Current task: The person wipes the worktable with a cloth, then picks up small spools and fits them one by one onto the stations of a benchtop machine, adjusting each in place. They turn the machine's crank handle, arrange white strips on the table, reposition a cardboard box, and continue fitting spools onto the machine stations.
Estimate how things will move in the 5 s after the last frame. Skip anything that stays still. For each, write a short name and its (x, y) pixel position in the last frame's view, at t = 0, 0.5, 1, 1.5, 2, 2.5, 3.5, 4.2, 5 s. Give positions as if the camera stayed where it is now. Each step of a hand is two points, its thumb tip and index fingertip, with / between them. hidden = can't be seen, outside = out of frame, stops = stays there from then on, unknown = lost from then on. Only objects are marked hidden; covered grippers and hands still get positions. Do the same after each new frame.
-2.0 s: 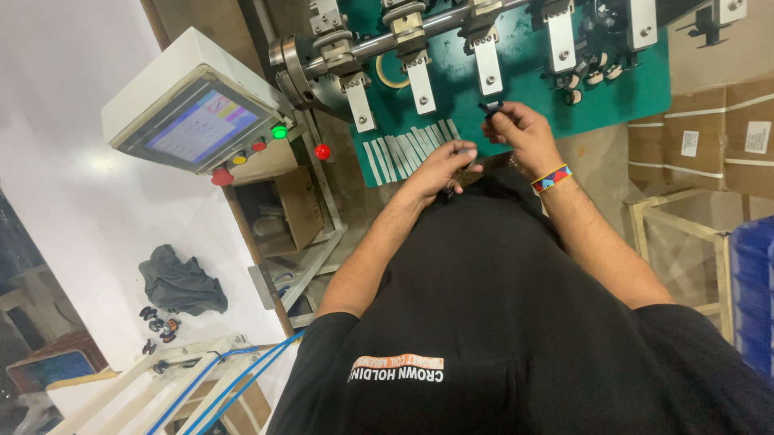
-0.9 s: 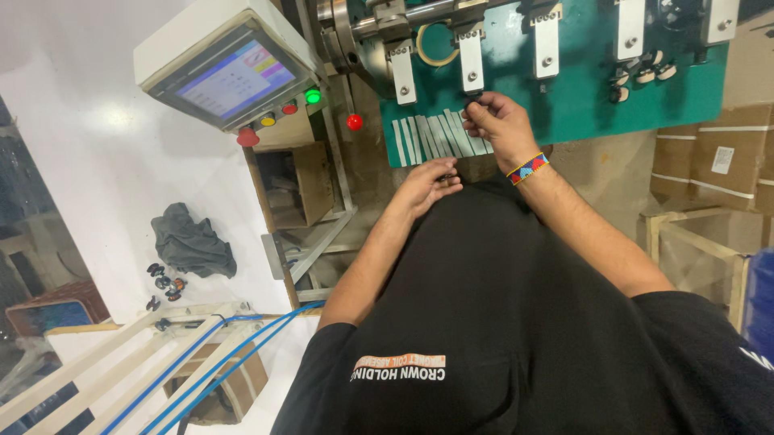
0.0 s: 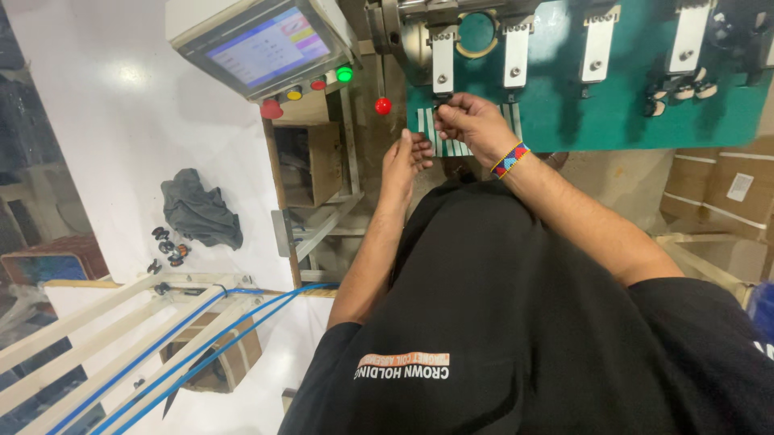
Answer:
bunch of white-taped spools: (680, 92) (680, 92) (682, 72) (661, 73) (645, 82) (622, 77) (599, 63) (584, 55) (386, 293)
left hand: (405, 128)/(425, 133) (436, 156)/(438, 159) (394, 213)/(393, 225) (457, 202)/(453, 208) (479, 255)/(472, 262) (468, 274)/(462, 282) (465, 287)/(469, 292) (463, 292)/(462, 298) (448, 301)/(444, 299)
right hand: (449, 106)/(446, 110) (451, 123)/(450, 116) (636, 83)/(698, 42) (617, 109)/(631, 79) (607, 97)/(622, 61) (611, 91)/(614, 67) (580, 67)/(576, 48) (573, 60)/(568, 45) (392, 306)/(377, 310)

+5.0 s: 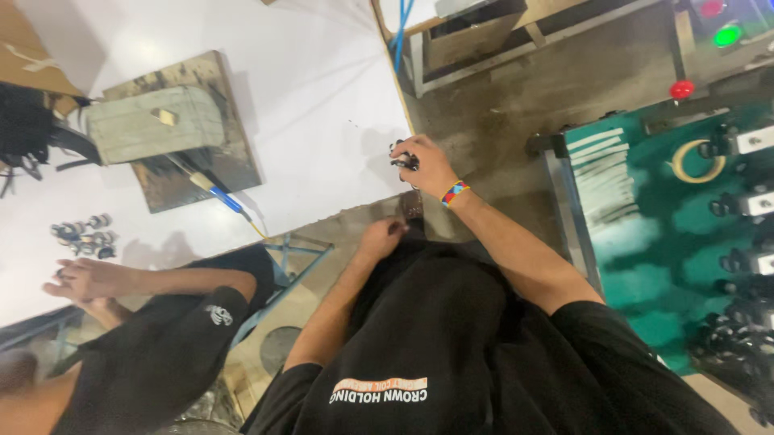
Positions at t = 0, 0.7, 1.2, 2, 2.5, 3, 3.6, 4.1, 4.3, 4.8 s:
dark grey cloth: outside outside outside (464, 184) (543, 243) (645, 345) (644, 337) (685, 311) (657, 304) (605, 290)
bunch of white-taped spools: (404, 158) (285, 101) stops
left hand: (411, 226)/(405, 221) (482, 15)/outside outside (480, 161)/(496, 139) (565, 218)/(561, 232) (511, 219)/(509, 207) (455, 212)/(442, 214) (477, 210)/(467, 213) (471, 215)/(460, 216) (510, 215)/(503, 207)
right hand: (403, 170)/(395, 154) (557, 200)/(575, 190) (503, 329)/(508, 326) (502, 166)/(499, 154) (538, 252)/(569, 243) (628, 339)/(667, 345) (618, 325)/(654, 318) (670, 282)/(718, 265) (638, 264)/(640, 257) (581, 283)/(589, 259)

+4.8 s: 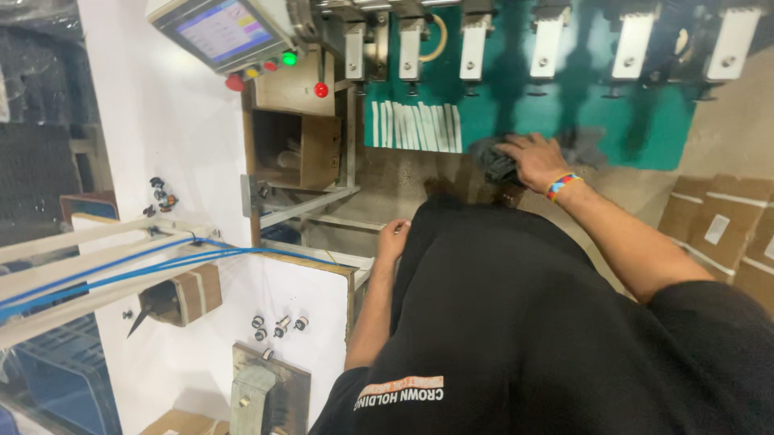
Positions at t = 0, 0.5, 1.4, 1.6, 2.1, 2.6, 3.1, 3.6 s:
dark grey cloth: (526, 155) (522, 109) (373, 129) (292, 115) (200, 135) stops
left hand: (413, 213)/(410, 211) (388, 183)/(387, 185) (400, 142)/(396, 112) (321, 137)/(295, 116) (257, 126)/(237, 115) (390, 166)/(389, 170) (415, 170)/(412, 175) (431, 147)/(425, 160)
right hand: (523, 164)/(502, 147) (531, 122)/(547, 80) (413, 134)/(409, 127) (449, 155)/(446, 147) (489, 181)/(497, 177) (505, 189)/(511, 190) (542, 176)/(542, 187) (575, 174)/(577, 178)

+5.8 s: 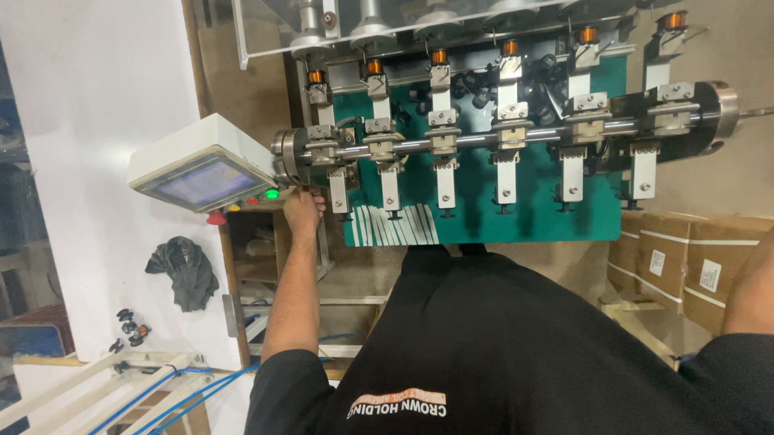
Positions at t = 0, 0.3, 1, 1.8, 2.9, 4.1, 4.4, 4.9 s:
steel shaft with spool holder arms: (478, 140) (477, 140) (470, 134) (465, 130) (481, 126) stops
left hand: (301, 182)/(317, 188) (300, 181)/(317, 191) (288, 170)/(309, 172) (260, 180)/(292, 164) outside outside outside outside

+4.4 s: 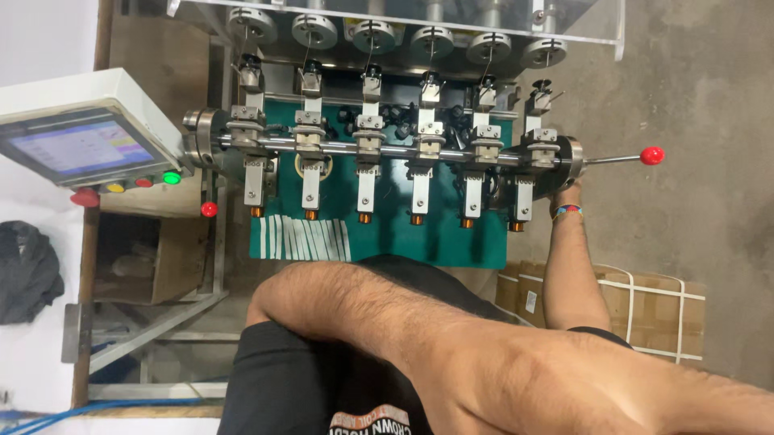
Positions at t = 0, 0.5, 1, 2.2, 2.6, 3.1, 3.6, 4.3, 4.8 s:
left hand: (591, 393)/(658, 409) (557, 369)/(622, 381) (348, 272)/(350, 278) (321, 289)/(324, 297) (324, 290)/(325, 299) (323, 289)/(316, 296) (335, 287)/(325, 287) (393, 346)/(381, 341) (388, 338)/(375, 333)
right hand: (560, 149)/(555, 151) (558, 145)/(551, 147) (555, 156)/(555, 151) (556, 153)/(556, 149) (557, 160)/(555, 156) (450, 328)/(452, 330) (483, 416)/(479, 413) outside outside

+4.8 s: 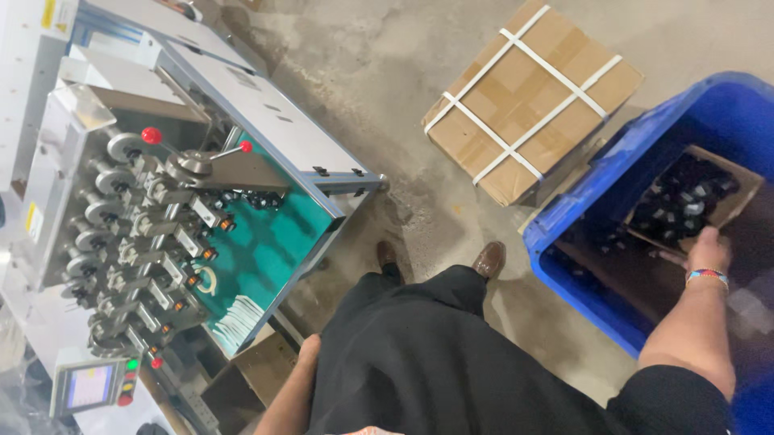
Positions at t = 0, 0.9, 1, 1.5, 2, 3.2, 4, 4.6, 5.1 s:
open cardboard box of black spools: (692, 203) (693, 211) (709, 221) (617, 250) (340, 262) (273, 265) (264, 263) (258, 262) (254, 267)
left hand: (333, 337)/(330, 339) (362, 294)/(360, 292) (389, 279)/(384, 274) (445, 334)/(461, 264) (309, 298)/(314, 265) (260, 269)/(276, 269) (245, 279)/(269, 274) (226, 276)/(264, 266) (228, 274)/(262, 260)
right hand: (719, 206)/(705, 208) (716, 232)/(708, 237) (750, 243)/(744, 252) (671, 277)/(675, 269) (377, 266)/(394, 266) (256, 293)/(249, 270) (279, 301)/(276, 237) (278, 295)/(266, 244) (262, 290)/(258, 244)

